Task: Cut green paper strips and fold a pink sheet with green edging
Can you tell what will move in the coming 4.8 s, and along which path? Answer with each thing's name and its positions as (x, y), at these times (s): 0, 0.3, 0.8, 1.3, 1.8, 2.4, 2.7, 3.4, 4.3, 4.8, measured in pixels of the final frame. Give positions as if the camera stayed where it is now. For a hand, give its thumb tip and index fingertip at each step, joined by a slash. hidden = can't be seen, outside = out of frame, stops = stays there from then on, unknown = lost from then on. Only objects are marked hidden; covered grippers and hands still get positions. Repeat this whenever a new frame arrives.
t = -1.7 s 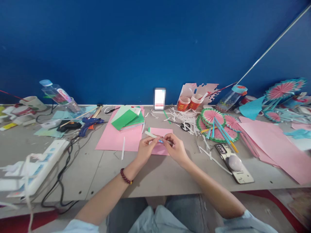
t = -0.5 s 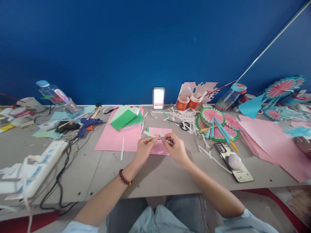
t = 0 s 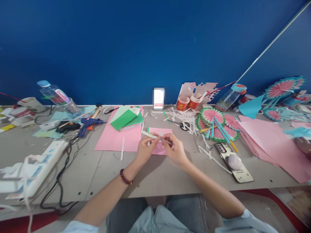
left hand: (160, 139)/(160, 140) (159, 139)/(160, 141) (160, 138)/(160, 143) (161, 141)/(162, 142) (161, 139)/(160, 144) (162, 141)/(162, 140) (160, 140)/(161, 140) (160, 139)/(157, 146) stops

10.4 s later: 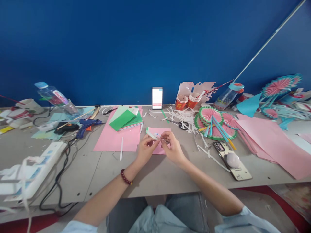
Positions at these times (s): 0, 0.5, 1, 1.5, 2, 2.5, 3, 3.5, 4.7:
thin tape roll: (162, 137) (162, 137) (161, 138) (164, 137) (181, 126) (184, 129) stops
left hand: (161, 140)/(160, 141) (160, 141)/(160, 142) (160, 141)/(161, 141) (162, 144)/(161, 146) (154, 135)/(156, 138) (158, 138)/(158, 144) (155, 136)/(157, 140) (149, 132)/(149, 136) (150, 131)/(148, 137)
right hand: (163, 142)/(162, 136) (163, 144)/(162, 136) (162, 142)/(163, 135) (167, 137)/(170, 131) (180, 130)/(175, 126) (163, 137)/(161, 142) (163, 137)/(165, 143) (166, 134)/(167, 146) (161, 140)/(163, 145)

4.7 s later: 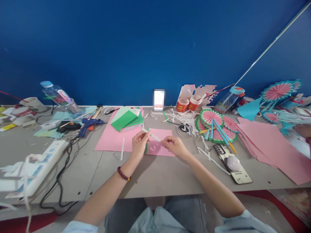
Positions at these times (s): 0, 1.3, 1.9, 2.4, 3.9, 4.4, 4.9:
pale green paper strip: (154, 136) (158, 139) (160, 139) (159, 140) (160, 138) (155, 126) (155, 134)
white tape backing strip: hidden hidden hidden hidden (168, 136) (187, 124) (191, 122)
left hand: (151, 132)/(149, 138) (159, 139)/(158, 139) (158, 139)/(158, 140) (158, 140)/(159, 142) (157, 140)/(159, 142) (142, 129)/(142, 130) (148, 131)/(147, 133)
right hand: (162, 141)/(163, 146) (161, 141)/(161, 143) (164, 139)/(164, 141) (164, 142)/(161, 142) (172, 133)/(171, 135) (201, 123)/(202, 125) (189, 122)/(197, 116)

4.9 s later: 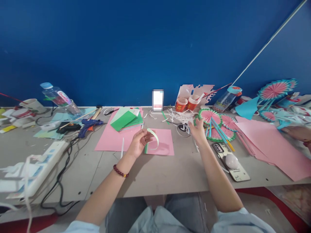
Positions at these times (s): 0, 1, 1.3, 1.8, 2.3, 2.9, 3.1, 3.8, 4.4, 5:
pale green paper strip: (155, 134) (154, 134) (152, 133) (150, 134) (149, 135) (150, 135) (149, 134) (148, 135) (147, 135) (153, 138)
left hand: (148, 131)/(147, 133) (142, 129)/(142, 130) (139, 128)/(140, 129) (139, 128)/(140, 129) (140, 128)/(140, 129) (138, 128)/(139, 128) (138, 127)/(138, 128) (137, 128)/(139, 128) (138, 127)/(140, 128) (142, 128)/(142, 129)
right hand: (188, 122)/(196, 116) (162, 147)/(157, 147) (164, 149)/(157, 134) (161, 147)/(157, 144) (161, 147)/(157, 146) (163, 142)/(159, 142) (166, 140)/(159, 142) (161, 146)/(156, 145) (160, 146)/(158, 147) (166, 136)/(159, 139)

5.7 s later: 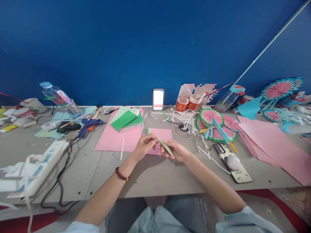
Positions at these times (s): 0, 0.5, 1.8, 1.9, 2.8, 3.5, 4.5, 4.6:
pale green paper strip: (166, 148) (167, 133) (160, 136) (159, 136) (156, 137) (155, 137) (156, 140) (156, 140)
pink sheet with green edging: (160, 141) (160, 142) (171, 147) (171, 147) (171, 148) (171, 148) (173, 154) (173, 154)
left hand: (158, 141)/(159, 145) (162, 148)/(163, 143) (166, 158)/(166, 147) (167, 158)/(166, 148) (166, 160)/(165, 145) (166, 160)/(166, 146) (164, 159)/(166, 150) (163, 159)/(166, 150)
right hand: (163, 141)/(158, 146) (168, 135)/(166, 136) (161, 134)/(161, 132) (160, 134)/(160, 132) (158, 136)/(158, 132) (158, 137)/(158, 132) (158, 138)/(159, 135) (158, 139)/(159, 136)

